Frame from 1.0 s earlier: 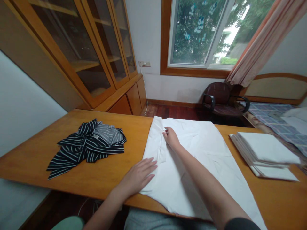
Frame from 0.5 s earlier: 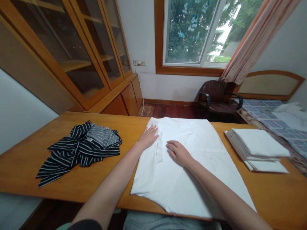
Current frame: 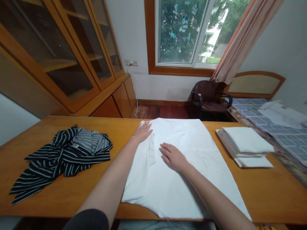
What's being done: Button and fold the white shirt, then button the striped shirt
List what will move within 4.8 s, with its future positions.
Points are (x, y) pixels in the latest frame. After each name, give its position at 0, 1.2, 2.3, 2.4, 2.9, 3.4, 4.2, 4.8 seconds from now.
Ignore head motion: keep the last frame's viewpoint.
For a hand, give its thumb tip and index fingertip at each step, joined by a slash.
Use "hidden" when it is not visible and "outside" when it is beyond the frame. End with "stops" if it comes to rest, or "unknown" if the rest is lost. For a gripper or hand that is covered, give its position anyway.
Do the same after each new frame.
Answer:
white shirt: (180, 163) (180, 162) (181, 161) (182, 161) (180, 162) (171, 166) (182, 170) (183, 169)
left hand: (152, 130)/(151, 124) (149, 137)/(150, 131) (149, 140)/(150, 134) (148, 145)/(148, 138) (135, 161)/(132, 149) (123, 158)/(123, 145) (160, 169)/(172, 161) (164, 216)/(168, 184)
right hand: (163, 156)/(159, 150) (153, 171)/(149, 159) (159, 174)/(156, 161) (161, 173)/(157, 162) (174, 173)/(168, 165) (170, 168)/(164, 165) (176, 151)/(172, 148) (172, 149)/(174, 138)

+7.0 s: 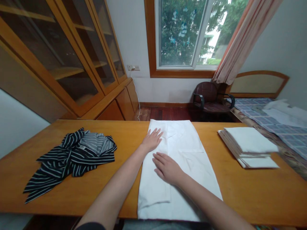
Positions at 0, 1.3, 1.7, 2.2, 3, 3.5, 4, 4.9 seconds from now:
white shirt: (177, 165) (176, 163) (176, 163) (176, 164) (174, 165) (175, 165) (172, 166) (157, 164)
left hand: (161, 139)/(163, 133) (168, 143)/(170, 135) (166, 139)/(167, 132) (167, 133)/(164, 126) (152, 149)/(151, 140) (149, 149)/(148, 141) (143, 151)/(140, 143) (140, 138)/(143, 127)
right hand: (156, 170)/(153, 159) (158, 207)/(148, 189) (158, 197)/(149, 180) (159, 196)/(150, 181) (161, 160)/(159, 148) (166, 146)/(167, 138) (164, 148)/(166, 140) (176, 154)/(171, 149)

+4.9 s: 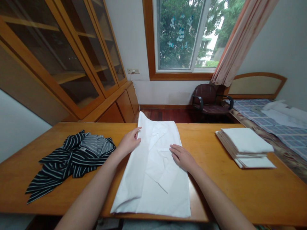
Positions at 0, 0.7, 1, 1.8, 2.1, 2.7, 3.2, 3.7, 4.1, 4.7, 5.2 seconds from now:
white shirt: (155, 165) (166, 163) (165, 163) (174, 162) (174, 163) (177, 163) (180, 162) (181, 161) (178, 162) (174, 163) (169, 159)
left hand: (138, 139)/(141, 129) (155, 147)/(156, 140) (154, 148)/(154, 141) (158, 151)/(159, 144) (158, 154)/(158, 145) (157, 151)/(155, 144) (168, 159)/(169, 149) (170, 162)/(173, 156) (173, 170)/(173, 177) (159, 145)/(159, 138) (151, 145)/(147, 138)
right hand: (174, 155)/(169, 150) (178, 151)/(174, 146) (174, 151)/(173, 145) (177, 142)/(177, 137) (174, 146)/(174, 136) (172, 138)/(167, 123) (183, 145)/(185, 133) (185, 144)/(186, 134) (179, 146)/(173, 136) (170, 153)/(166, 145) (184, 152)/(184, 144)

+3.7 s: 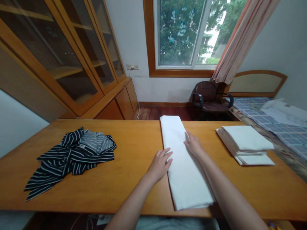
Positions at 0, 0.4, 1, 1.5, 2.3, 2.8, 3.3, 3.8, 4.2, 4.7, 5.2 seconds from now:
white shirt: (182, 158) (178, 159) (175, 160) (169, 156) (169, 157) stops
left hand: (171, 159)/(173, 153) (174, 167)/(173, 174) (160, 143)/(159, 136) (152, 142)/(147, 136) (154, 147)/(153, 139) (140, 146)/(136, 139) (163, 150)/(163, 141) (145, 147)/(141, 139) (158, 150)/(159, 141) (161, 152)/(159, 142) (144, 149)/(141, 141)
right hand: (185, 141)/(186, 132) (179, 143)/(174, 133) (170, 150)/(166, 143) (184, 150)/(185, 142) (175, 150)/(177, 142) (201, 144)/(202, 137) (166, 151)/(166, 142) (196, 148)/(199, 140) (175, 151)/(173, 142) (172, 153)/(173, 144) (196, 152)/(197, 144)

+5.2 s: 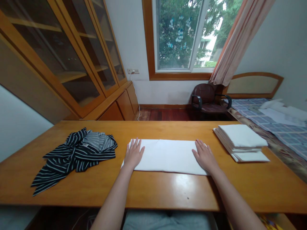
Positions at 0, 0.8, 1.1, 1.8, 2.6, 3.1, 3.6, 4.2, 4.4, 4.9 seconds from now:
left hand: (144, 147)/(141, 140) (160, 149)/(161, 141) (155, 147)/(153, 139) (142, 146)/(139, 138) (141, 145)/(137, 138) (134, 145)/(132, 139) (126, 149)/(126, 140) (132, 152)/(126, 144) (133, 151)/(128, 142) (133, 145)/(130, 133)
right hand: (194, 150)/(195, 142) (167, 149)/(166, 141) (171, 148)/(171, 140) (193, 145)/(194, 138) (193, 144)/(194, 138) (196, 144)/(196, 138) (200, 144)/(197, 140) (199, 144)/(196, 140) (190, 144)/(188, 138) (153, 158)/(153, 147)

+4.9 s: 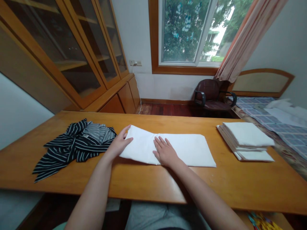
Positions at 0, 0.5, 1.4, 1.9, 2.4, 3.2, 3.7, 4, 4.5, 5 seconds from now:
white shirt: (166, 149) (175, 148) (176, 149) (176, 149) (177, 149) (176, 145) (175, 146) stops
left hand: (133, 138)/(130, 126) (150, 131)/(155, 120) (163, 138)/(167, 130) (161, 135)/(160, 135) (155, 144)/(155, 138) (144, 156)/(155, 145) (164, 166)/(169, 154) (166, 169)/(170, 157) (146, 149)/(147, 143) (148, 146)/(142, 138)
right hand: (154, 152)/(153, 142) (155, 151)/(152, 143) (170, 146)/(173, 138) (171, 158)/(170, 144) (170, 158)/(171, 143) (170, 145)/(171, 134) (165, 140)/(161, 135) (165, 137)/(162, 132) (176, 142)/(171, 136) (194, 150)/(191, 144)

